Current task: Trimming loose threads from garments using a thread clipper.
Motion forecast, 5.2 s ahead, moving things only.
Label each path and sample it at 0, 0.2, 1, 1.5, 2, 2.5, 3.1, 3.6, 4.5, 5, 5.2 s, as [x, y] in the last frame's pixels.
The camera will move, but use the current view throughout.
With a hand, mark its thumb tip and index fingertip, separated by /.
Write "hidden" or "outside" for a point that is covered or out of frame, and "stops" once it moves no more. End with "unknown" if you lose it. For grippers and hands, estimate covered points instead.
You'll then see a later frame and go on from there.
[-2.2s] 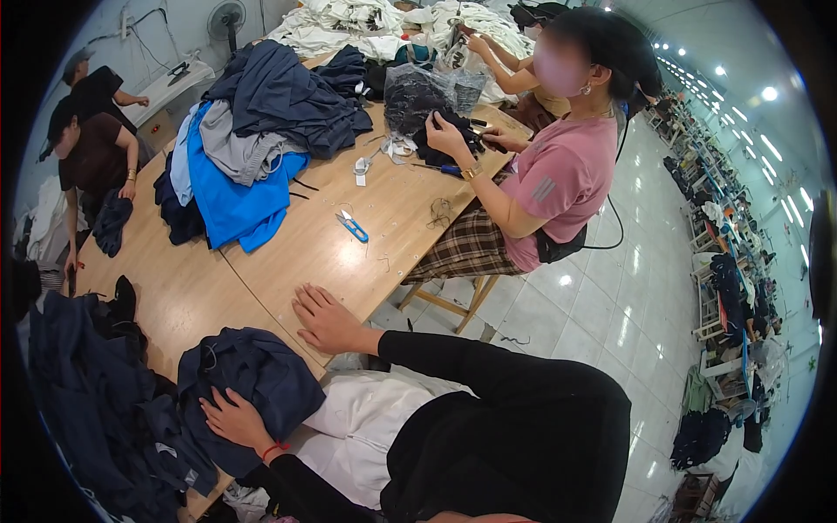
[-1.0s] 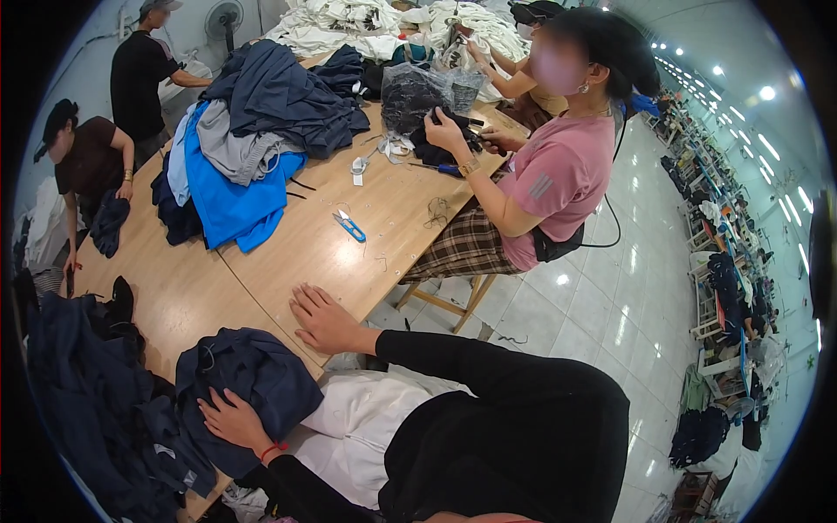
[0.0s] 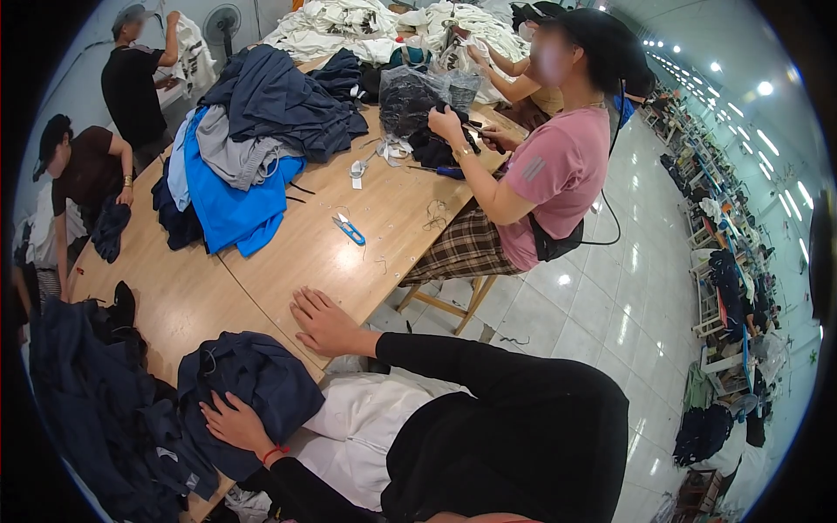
navy drawstring shorts: [250, 390] [250, 390] [250, 390] [250, 390] [221, 379] [215, 331] [232, 330] [237, 329] [291, 406] [291, 391] [285, 383]
blue thread clipper: [349, 229] [349, 229] [349, 229] [349, 229] [327, 257] [366, 231] [296, 277] stops
right hand: [299, 336]/[295, 304] [298, 337]/[293, 306] [300, 337]/[295, 304] [358, 252]/[358, 235] [341, 260]/[335, 250] [368, 234]/[373, 222] [247, 328]/[238, 313] [253, 317]/[249, 305] [318, 260]/[314, 272] [328, 255]/[314, 267] [319, 250]/[300, 267]

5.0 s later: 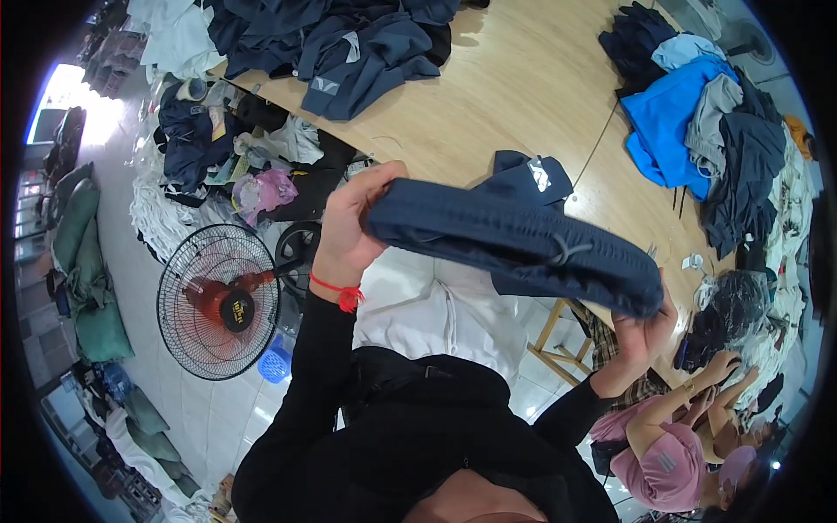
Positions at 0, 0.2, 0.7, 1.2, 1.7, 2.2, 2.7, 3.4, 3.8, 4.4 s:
navy drawstring shorts: [517, 238] [526, 231] [529, 225] [522, 222] [505, 220] [522, 226] [523, 222] [531, 228] [526, 217] [534, 224]
left hand: [377, 163]/[401, 173] [344, 153]/[407, 158] [327, 154]/[391, 152] [453, 173]/[447, 154] [479, 174]/[480, 163] [503, 219]/[496, 208] [518, 258]/[518, 226] [514, 247]/[522, 230] [517, 218]/[525, 193] [517, 206]/[523, 188]
right hand: [659, 281]/[649, 264] [665, 271]/[649, 248] [666, 278]/[641, 250] [617, 236]/[604, 217] [529, 219]/[531, 214] [557, 232]/[566, 218] [554, 228]/[547, 231] [603, 232]/[594, 244] [534, 225]/[536, 223] [501, 318]/[511, 311]

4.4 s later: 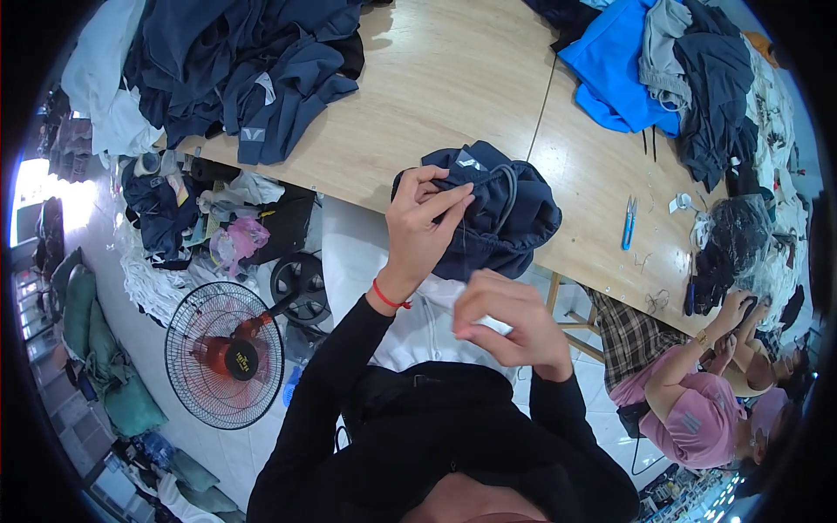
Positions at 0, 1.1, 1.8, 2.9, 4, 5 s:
navy drawstring shorts: [494, 212] [491, 218] [483, 206] [484, 205] [485, 240] [457, 250]
blue thread clipper: [628, 224] [594, 221] [470, 228] [468, 229] [522, 214] [522, 258]
left hand: [466, 201]/[467, 182] [437, 199]/[438, 203] [438, 212]/[441, 219] [439, 218]/[437, 228] [364, 164]/[361, 127] [426, 222]/[417, 199]
right hand: [465, 327]/[473, 319] [598, 216]/[599, 198] [469, 241]/[495, 230] [474, 234]/[492, 228] [490, 200]/[501, 188] [472, 239]/[482, 227]

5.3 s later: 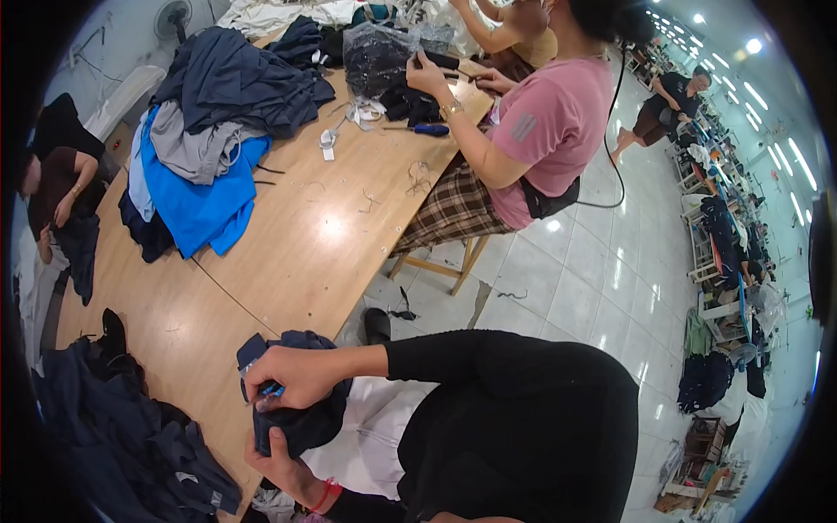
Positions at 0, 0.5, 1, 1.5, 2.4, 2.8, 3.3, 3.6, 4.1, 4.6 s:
navy drawstring shorts: [301, 413] [288, 372] [288, 372] [256, 388] [263, 429] [268, 420] [264, 418] [277, 418] [300, 401] [293, 413]
blue thread clipper: [268, 391] [341, 256] [320, 275] [326, 280] [305, 427] [307, 410] [306, 406] [297, 393] hidden hidden
left hand: [270, 426]/[256, 420] [231, 367]/[236, 360] [229, 371]/[238, 370] [212, 419]/[203, 408] [301, 438]/[293, 443] [317, 434]/[307, 438] [303, 432]/[295, 434] [308, 415]/[293, 417] [294, 397]/[274, 399] [291, 437]/[281, 443]
right hand: [267, 410]/[258, 402] [330, 255]/[327, 259] [327, 280]/[324, 269] [330, 278]/[323, 272] [288, 431]/[271, 443] [292, 421]/[295, 418] [298, 421]/[276, 423] [284, 405]/[284, 404] [254, 441]/[273, 433] [239, 323]/[230, 318]

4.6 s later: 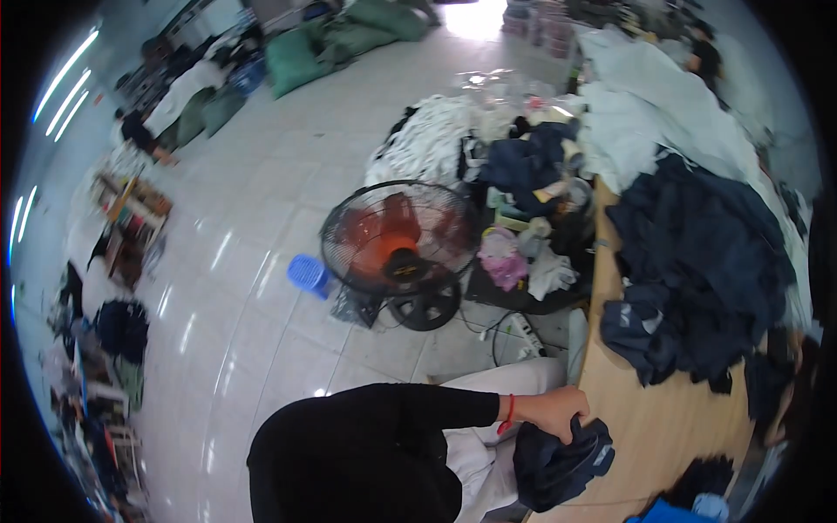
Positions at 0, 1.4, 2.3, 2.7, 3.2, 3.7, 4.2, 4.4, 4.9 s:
navy drawstring shorts: [560, 465] [596, 463] [583, 461] [581, 461] [584, 456] [580, 458] [591, 467] [588, 477] [590, 477]
blue thread clipper: hidden hidden outside outside [565, 519] [562, 522] outside outside outside
left hand: [561, 442]/[569, 427] [565, 492]/[572, 483] [559, 496]/[570, 487] [562, 498]/[571, 485] [561, 498]/[572, 485] [559, 497]/[567, 485] [562, 489]/[566, 481] [558, 499]/[562, 492] [548, 503]/[555, 499]
right hand: outside/[614, 521] [580, 499]/[596, 496] outside outside [580, 506]/[576, 508] [571, 500]/[574, 502] [579, 511]/[574, 514] [564, 515]/[577, 516] [562, 519]/[559, 519]

